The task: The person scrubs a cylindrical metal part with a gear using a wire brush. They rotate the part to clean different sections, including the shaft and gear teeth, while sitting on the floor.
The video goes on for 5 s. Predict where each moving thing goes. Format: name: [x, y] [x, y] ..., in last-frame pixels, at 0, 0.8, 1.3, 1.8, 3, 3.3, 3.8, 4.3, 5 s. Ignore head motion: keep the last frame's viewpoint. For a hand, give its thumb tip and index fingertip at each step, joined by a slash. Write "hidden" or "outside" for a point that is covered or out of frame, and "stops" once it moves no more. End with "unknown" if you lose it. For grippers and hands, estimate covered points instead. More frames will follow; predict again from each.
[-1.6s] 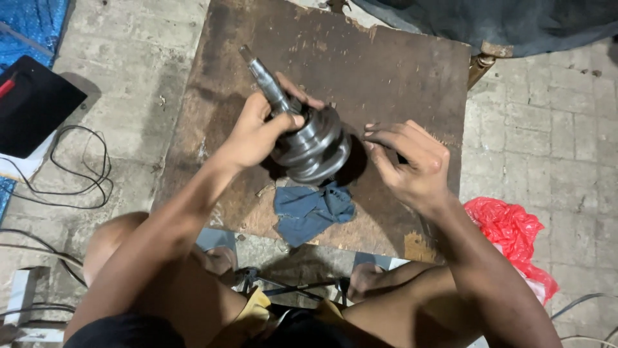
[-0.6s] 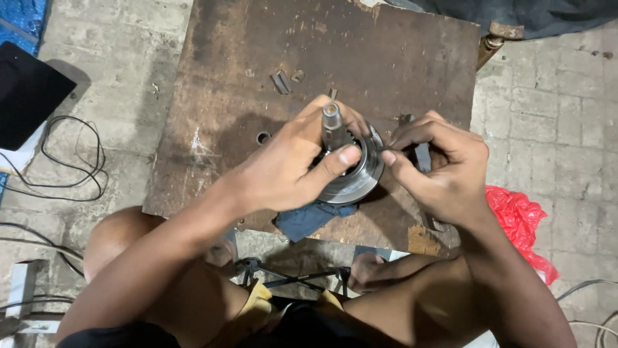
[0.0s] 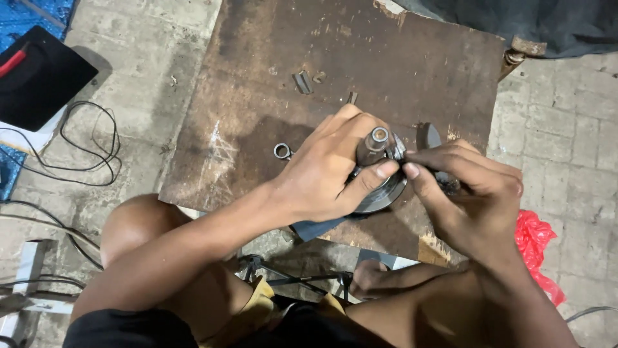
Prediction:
metal crankshaft with gear and bearing: [379, 169] [380, 173] [375, 150] [379, 150] [387, 155] [387, 150] [403, 155] [401, 151] [402, 157]
left hand: [389, 166]/[384, 143] [397, 183]/[388, 150] [393, 149]/[375, 138] [400, 152]/[381, 138] [405, 162]/[385, 149] [408, 159]/[385, 142] [416, 170]/[400, 136] [411, 165]/[395, 133] [415, 171]/[396, 143]
right hand: [410, 174]/[408, 157] [415, 178]/[412, 159] [399, 179]/[413, 164] [410, 159]/[423, 144] [409, 163]/[421, 152] [411, 181]/[415, 170] [426, 176]/[426, 158] [413, 180]/[410, 159] [410, 183]/[413, 169]

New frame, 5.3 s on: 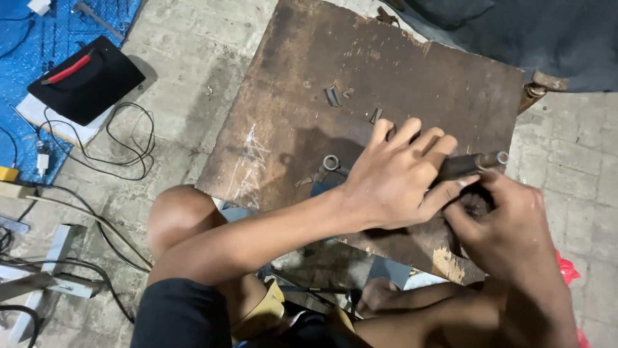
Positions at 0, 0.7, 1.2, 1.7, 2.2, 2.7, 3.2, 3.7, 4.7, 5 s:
metal crankshaft with gear and bearing: [454, 168] [445, 158] [446, 162] [443, 162] [443, 161] [439, 157] [447, 164] [443, 165] [439, 166] [436, 162]
left hand: [464, 180]/[444, 144] [455, 173]/[436, 150] [453, 181]/[439, 148] [451, 179]/[436, 153] [454, 175]/[438, 149] [450, 172]/[436, 148] [453, 181]/[441, 147] [456, 181]/[440, 145] [454, 182]/[442, 147] [453, 177]/[440, 147]
right hand: [458, 207]/[459, 185] [455, 200]/[458, 178] [457, 185]/[462, 170] [445, 190]/[455, 178] [449, 204]/[455, 191] [449, 195]/[459, 186] [448, 193]/[454, 174] [452, 194]/[460, 177] [448, 210]/[447, 174] [444, 197]/[446, 172]

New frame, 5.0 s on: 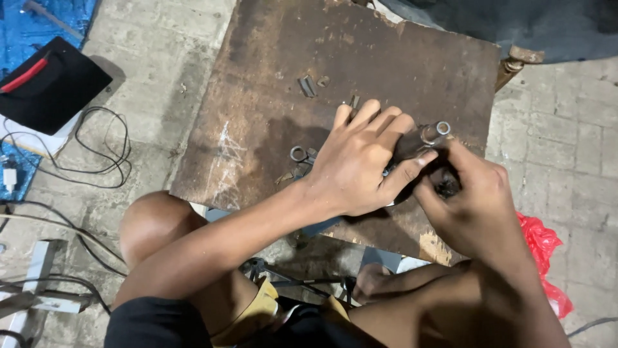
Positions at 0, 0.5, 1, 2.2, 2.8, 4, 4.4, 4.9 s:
metal crankshaft with gear and bearing: [408, 147] [406, 149] [410, 156] [411, 146] [406, 147] [405, 153] [390, 150] [399, 155]
left hand: [424, 161]/[411, 131] [424, 165]/[408, 131] [426, 166]/[411, 137] [427, 160]/[410, 128] [425, 158]/[405, 141] [418, 169]/[406, 136] [406, 162]/[389, 138] [413, 171]/[400, 132]
right hand: [419, 181]/[420, 156] [429, 173]/[432, 154] [433, 164]/[430, 160] [428, 169]/[428, 157] [429, 161]/[426, 150] [423, 179]/[420, 155] [417, 179]/[425, 180] [422, 179]/[430, 177]

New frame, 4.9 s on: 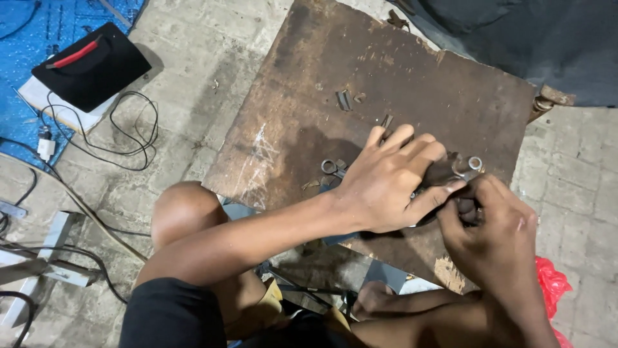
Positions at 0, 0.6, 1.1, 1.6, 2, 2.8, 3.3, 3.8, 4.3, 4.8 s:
left hand: [450, 191]/[439, 152] [449, 182]/[436, 153] [449, 181]/[432, 154] [452, 192]/[440, 155] [452, 180]/[435, 154] [451, 183]/[438, 152] [446, 176]/[431, 153] [446, 177]/[431, 158] [447, 177]/[432, 157] [451, 185]/[435, 155]
right hand: [452, 200]/[461, 200] [448, 192]/[453, 181] [450, 210]/[453, 209] [456, 199]/[458, 179] [451, 194]/[458, 187] [453, 201]/[454, 196] [450, 199]/[453, 194] [450, 199]/[451, 193] [449, 199]/[451, 189] [455, 195]/[454, 179]

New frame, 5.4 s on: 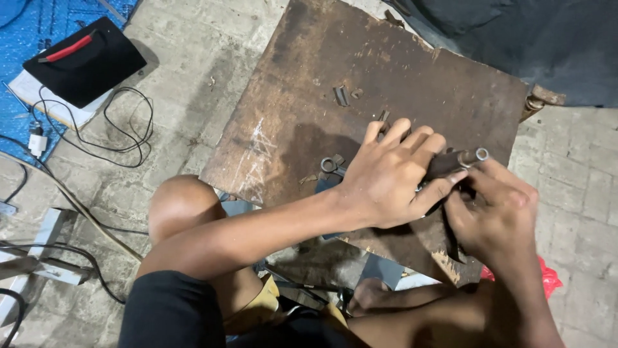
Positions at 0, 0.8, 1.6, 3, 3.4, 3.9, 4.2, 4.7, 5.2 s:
right hand: [454, 190]/[455, 168] [461, 191]/[458, 178] [458, 200]/[459, 184] [450, 189]/[450, 179] [455, 189]/[453, 176] [453, 188]/[452, 169] [456, 192]/[449, 173] [455, 189]/[453, 173] [454, 198]/[450, 192]

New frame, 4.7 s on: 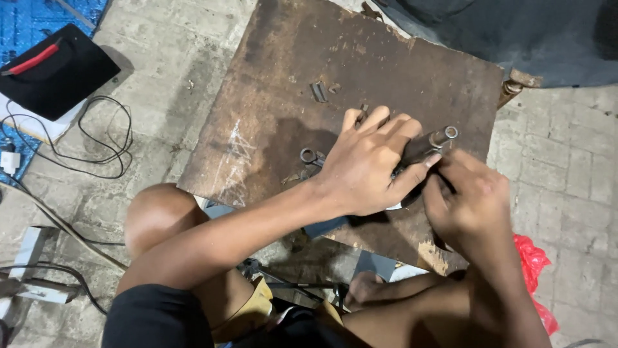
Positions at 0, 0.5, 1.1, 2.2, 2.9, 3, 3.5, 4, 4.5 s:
metal crankshaft with gear and bearing: [415, 153] [416, 152] [425, 157] [422, 159] [412, 161] [409, 159] [410, 158] [411, 168] [413, 181]
small dark piece of sandpaper: hidden hidden hidden hidden hidden hidden hidden [442, 143] [443, 161]
left hand: [427, 163]/[415, 139] [429, 163]/[417, 135] [435, 170]/[430, 140] [438, 167]/[425, 148] [430, 150]/[415, 150] [430, 149]/[409, 150] [430, 150]/[413, 144] [432, 154]/[418, 149] [429, 178]/[421, 141]
right hand: [435, 178]/[431, 163] [434, 187]/[430, 181] [441, 181]/[434, 172] [439, 183]/[435, 175] [434, 180]/[431, 170] [425, 195]/[423, 188] [398, 215]/[411, 198] [456, 153]/[458, 150] [453, 170]/[456, 159]

